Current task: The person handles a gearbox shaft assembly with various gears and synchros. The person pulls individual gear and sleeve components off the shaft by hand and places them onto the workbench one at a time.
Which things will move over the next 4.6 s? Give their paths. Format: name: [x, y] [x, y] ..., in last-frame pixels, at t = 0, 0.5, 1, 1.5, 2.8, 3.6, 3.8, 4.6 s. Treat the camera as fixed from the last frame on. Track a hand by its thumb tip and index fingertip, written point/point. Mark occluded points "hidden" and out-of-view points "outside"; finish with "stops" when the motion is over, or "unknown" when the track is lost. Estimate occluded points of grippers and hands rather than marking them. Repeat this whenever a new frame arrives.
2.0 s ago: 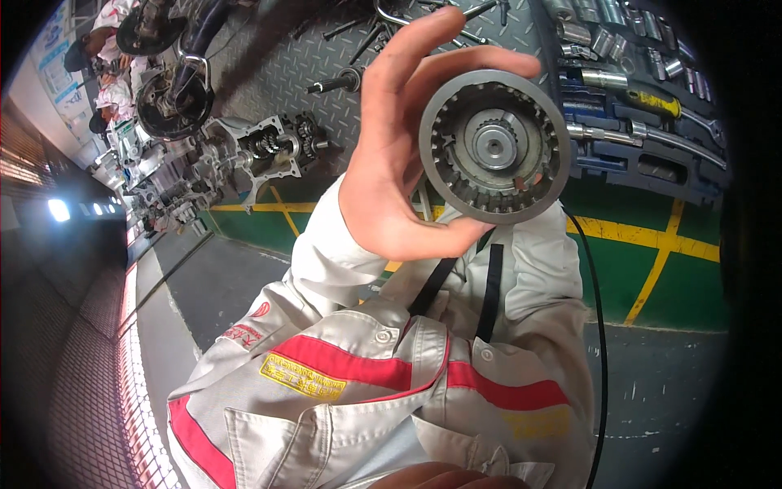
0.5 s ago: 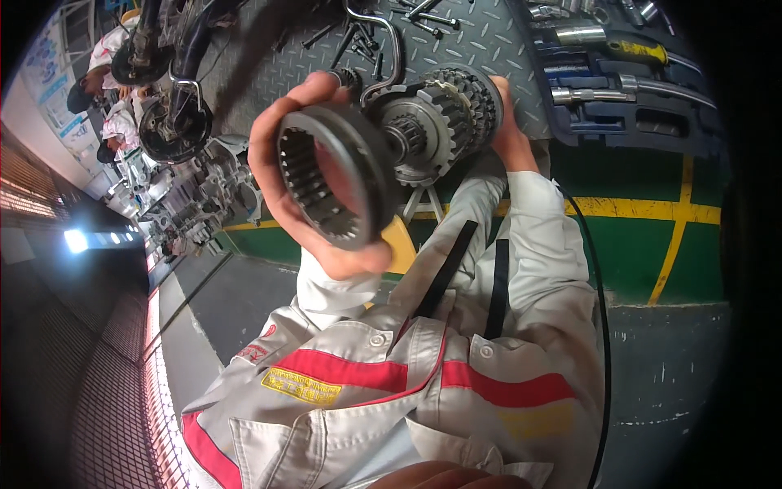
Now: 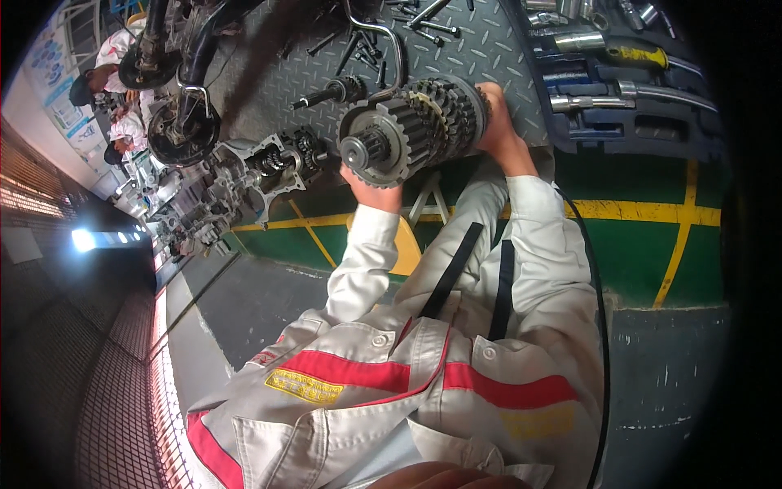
main gear shaft assembly: [433, 122] [436, 132] [442, 130] [461, 134] [442, 130] [465, 119] [460, 122] [439, 129]
synchro sleeve ring: hidden hidden hidden [395, 143] [378, 161] [416, 149] [419, 151] [380, 157]
splined synchro hub: [384, 142] [387, 159] [366, 170] [342, 159] hidden hidden hidden hidden
small needle roller bearing: [364, 149] [368, 169] [343, 179] hidden hidden hidden hidden hidden
left hand: [398, 155]/[368, 131] [345, 163]/[317, 129] [422, 207]/[329, 102] [366, 152]/[326, 135] [412, 193]/[322, 113] [465, 203]/[335, 90] [469, 204]/[340, 83] [416, 188]/[338, 99]

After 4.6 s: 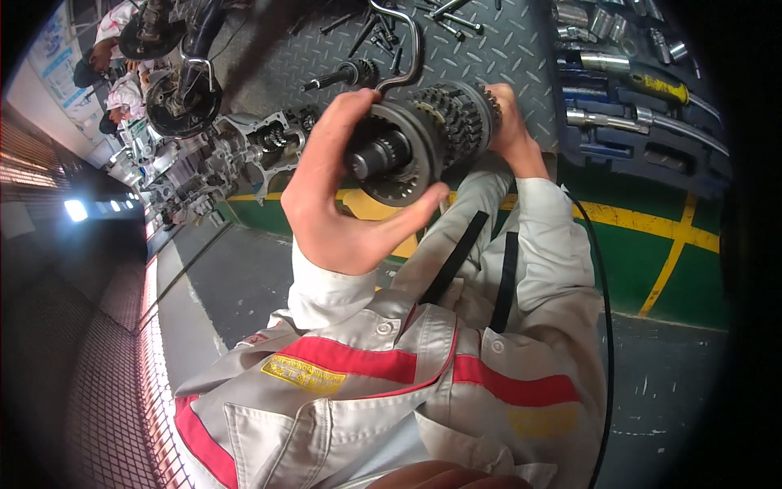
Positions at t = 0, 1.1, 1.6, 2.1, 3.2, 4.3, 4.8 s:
main gear shaft assembly: [450, 122] [418, 137] [444, 142] [477, 138] [493, 150] [507, 145] [500, 141]
synchro sleeve ring: [393, 152] [360, 173] [392, 177] [425, 170] [490, 211] [531, 193] [507, 186]
splined synchro hub: hidden hidden hidden hidden hidden [372, 135] [342, 184]
left hand: [429, 188]/[359, 93] [401, 180]/[345, 122] [442, 204]/[358, 111] [474, 197]/[382, 86] [422, 24]/[415, 2] [393, 138]/[352, 128] [379, 197]/[319, 154]
right hand: [462, 117]/[470, 108] [452, 129]/[460, 112] [463, 130]/[470, 116] [472, 130]/[476, 120] [465, 115]/[486, 123] [476, 115]/[478, 112] [484, 124]/[492, 120]

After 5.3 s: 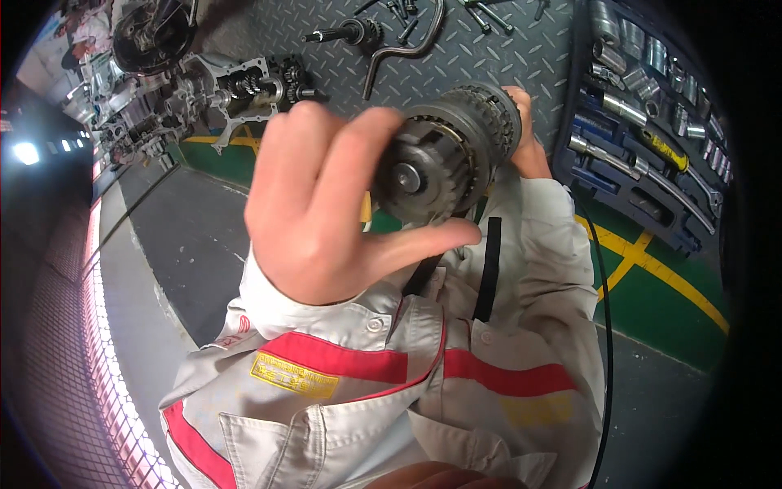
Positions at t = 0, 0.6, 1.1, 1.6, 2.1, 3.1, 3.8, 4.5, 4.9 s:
main gear shaft assembly: [473, 130] [471, 128] [476, 130] [476, 129] [477, 129] [478, 130] [468, 129] [465, 126] [452, 128]
synchro sleeve ring: [447, 152] [445, 149] [452, 154] [453, 151] [454, 154] [456, 161] [442, 151] [439, 145] [415, 152]
splined synchro hub: [422, 171] [431, 173] [435, 170] [440, 166] [440, 172] [435, 184] [417, 164] [417, 157] [398, 165]
small needle roller bearing: hidden hidden [348, 223] [427, 209] [440, 188] [427, 195] [404, 173] [402, 162] hidden
short input shaft with gear: [347, 33] [347, 33] [347, 33] [347, 33] [347, 33] [340, 35] [278, 209] [329, 248] [318, 248]
left hand: [441, 216]/[378, 114] [478, 211]/[421, 108] [389, 228]/[357, 236] [437, 218]/[419, 172] [458, 219]/[417, 163] [328, 12]/[351, 13] [175, 194]/[258, 230] [205, 268]/[349, 251] [243, 225]/[363, 211]

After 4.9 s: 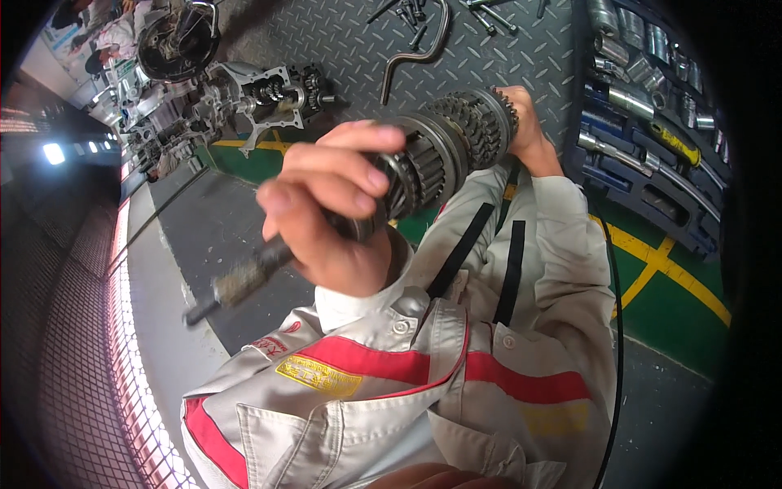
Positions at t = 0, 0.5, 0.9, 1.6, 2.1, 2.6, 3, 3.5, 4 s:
main gear shaft assembly: [464, 130] [469, 131] [445, 123] [338, 162] [323, 101] [326, 99] [325, 100] [314, 107] [286, 112]
synchro sleeve ring: [429, 154] [440, 152] [409, 133] [318, 166] [310, 99] [315, 100] [314, 101] [299, 108] [264, 112]
splined synchro hub: [413, 166] [425, 162] [392, 140] [308, 167] [303, 99] [308, 101] [308, 102] [291, 108] [255, 112]
short input shaft with gear: [312, 232] [316, 219] [272, 181] [242, 171] [232, 114] [245, 107] [248, 107] [256, 107] [249, 115]
left hand: [252, 214]/[357, 203] [253, 289]/[254, 196] [162, 243]/[200, 237] [226, 170]/[230, 176] [215, 113]/[222, 109] [231, 104]/[242, 96] [235, 102]/[246, 95] [239, 103]/[252, 93] [234, 111]/[239, 106]
right hand: [477, 123]/[483, 112] [479, 121]/[482, 111] [473, 118]/[476, 109] [368, 157]/[365, 142] [337, 115]/[344, 104] [337, 106]/[341, 98] [333, 105]/[339, 99] [338, 109]/[339, 101] [321, 107]/[322, 105]

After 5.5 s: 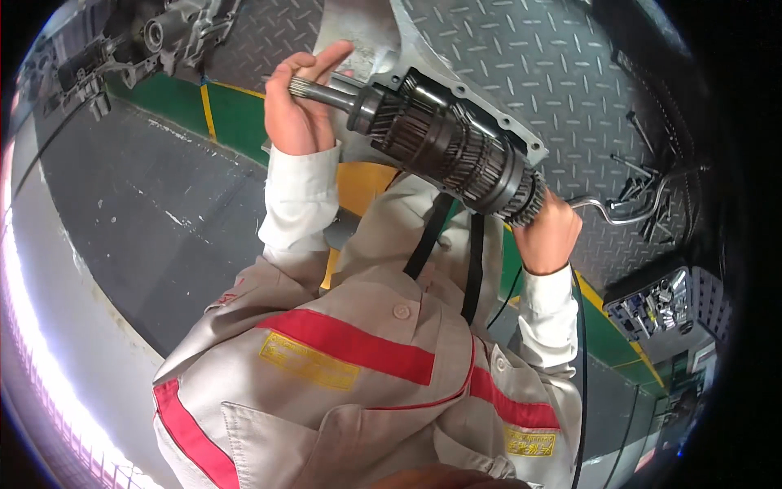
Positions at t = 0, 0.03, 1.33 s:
main gear shaft assembly: [470, 163] [469, 162] [518, 186]
synchro sleeve ring: [434, 144] [433, 143] [500, 170]
splined synchro hub: [411, 132] [410, 133] [486, 159]
left hand: [283, 65]/[311, 55] [281, 66]/[311, 55] [311, 70]/[323, 56]
right hand: [523, 202]/[530, 179] [523, 200]/[530, 180] [535, 211]/[544, 197]

